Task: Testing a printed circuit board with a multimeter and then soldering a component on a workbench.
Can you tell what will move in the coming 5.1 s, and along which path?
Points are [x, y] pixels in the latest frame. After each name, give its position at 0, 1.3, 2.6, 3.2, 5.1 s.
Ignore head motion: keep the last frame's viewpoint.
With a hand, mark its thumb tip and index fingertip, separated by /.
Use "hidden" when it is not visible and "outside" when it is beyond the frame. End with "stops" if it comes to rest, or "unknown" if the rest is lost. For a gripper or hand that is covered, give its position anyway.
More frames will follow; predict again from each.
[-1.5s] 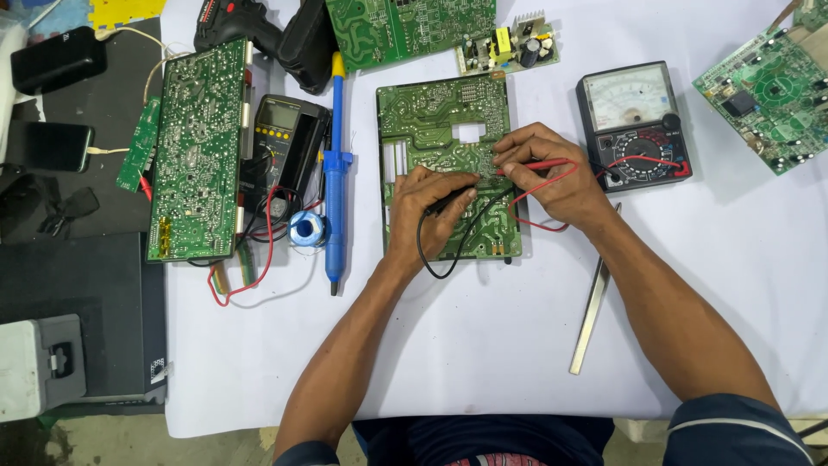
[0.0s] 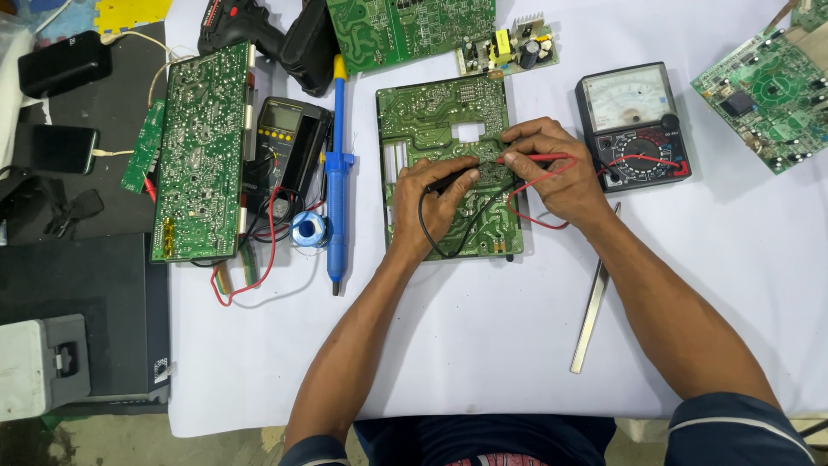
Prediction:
black multimeter probe: [453, 176] [442, 178] [437, 181] [435, 181] [426, 204]
long flat metal tool: [591, 304] [591, 304] [591, 304] [591, 304] [553, 160]
right hand: [504, 155]/[505, 159] [498, 161]/[499, 155] [496, 169]/[496, 165] [494, 166]/[491, 157] [496, 175]/[503, 153]

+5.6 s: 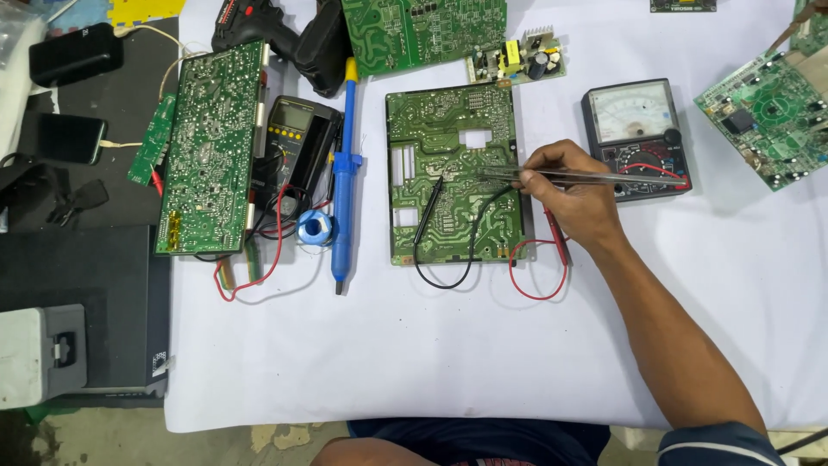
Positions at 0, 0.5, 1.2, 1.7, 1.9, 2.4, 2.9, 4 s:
long flat metal tool: [582, 176] [617, 170] [612, 174] [619, 167] [617, 167] [622, 160] [619, 161] [618, 167]
right hand: [520, 174]/[525, 168] [532, 160]/[542, 155] [525, 169]/[525, 174] [529, 163]/[535, 177] stops

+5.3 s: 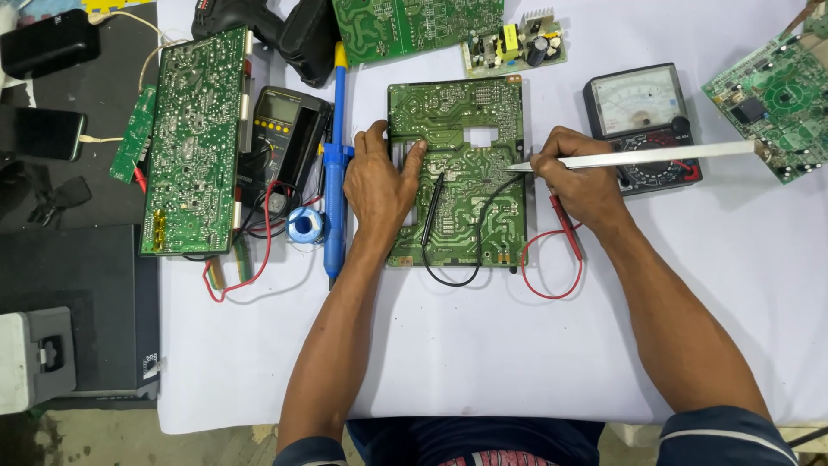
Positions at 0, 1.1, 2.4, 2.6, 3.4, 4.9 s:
long flat metal tool: [631, 157] [622, 169] [606, 183] [606, 174] [583, 184] [573, 172]
right hand: [534, 157]/[540, 174] [528, 162]/[539, 181] [503, 166]/[509, 170] [507, 162]/[515, 173] [492, 178]/[495, 179] [486, 166]/[488, 173]

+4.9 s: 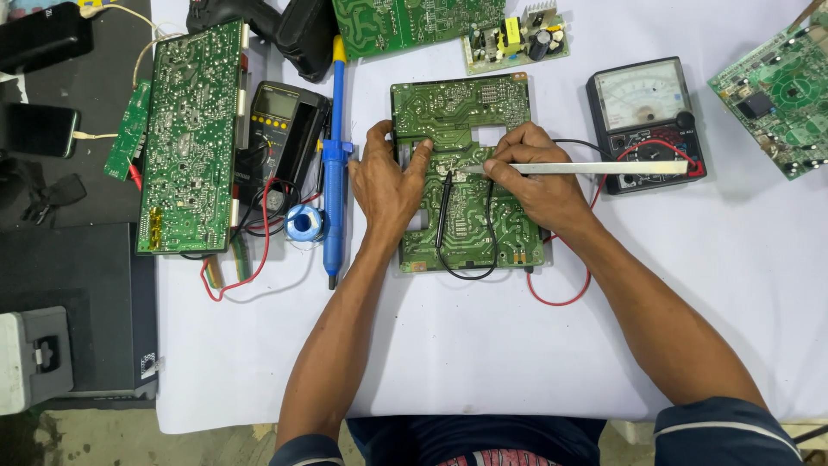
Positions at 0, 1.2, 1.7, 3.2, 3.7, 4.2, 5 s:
long flat metal tool: [577, 168] [589, 164] [593, 207] [587, 194] [601, 201] [608, 198] [610, 181]
left hand: [428, 147]/[389, 125] [429, 147]/[391, 125] [424, 140]/[389, 129] [410, 130]/[402, 123] stops
right hand: [489, 162]/[490, 170] [487, 166]/[490, 170] [496, 171]/[507, 175] [490, 163]/[491, 172] [487, 167]/[488, 176] [487, 166]/[490, 179] [494, 172]/[502, 184]

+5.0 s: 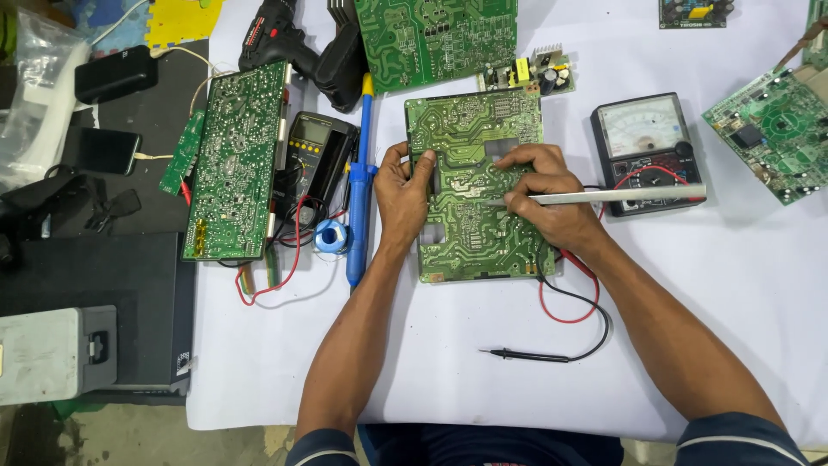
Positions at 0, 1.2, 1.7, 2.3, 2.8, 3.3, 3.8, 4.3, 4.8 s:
long flat metal tool: [598, 195] [573, 197] stops
blue solder wire spool: [331, 236] [297, 255] [319, 267] [379, 255] [339, 209] [371, 221] [401, 232] stops
orange soldering iron: hidden outside outside [767, 164] [549, 223] [563, 194] [523, 200] [531, 210] [619, 185]
left hand: [430, 155]/[424, 149] [315, 272]/[312, 242] [322, 222]/[338, 202] [361, 184]/[385, 192] [259, 180]/[295, 173] [419, 203]/[418, 184] [489, 229]/[495, 216] [497, 234]/[493, 226] [469, 224]/[471, 218]
right hand: [507, 193]/[513, 204] [579, 208]/[599, 243] unknown

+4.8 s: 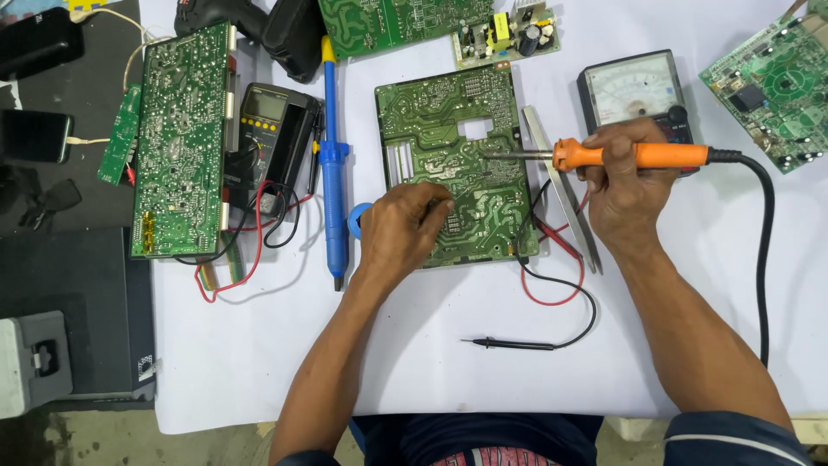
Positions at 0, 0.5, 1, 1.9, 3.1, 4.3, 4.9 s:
orange soldering iron: [608, 155] [582, 169] [574, 189] [575, 183] [576, 184] [576, 195] [568, 208]
left hand: [447, 204]/[448, 197] [449, 208]/[450, 201] [451, 205]/[453, 200] [443, 209]/[450, 200] [444, 209]/[450, 199] [443, 216]/[448, 211] [438, 221]/[444, 214]
right hand: [621, 134]/[599, 147] [571, 144]/[566, 163] [557, 172]/[563, 191] [549, 168]/[562, 180] [550, 168]/[563, 183] [550, 180]/[561, 194] [540, 191]/[553, 207]

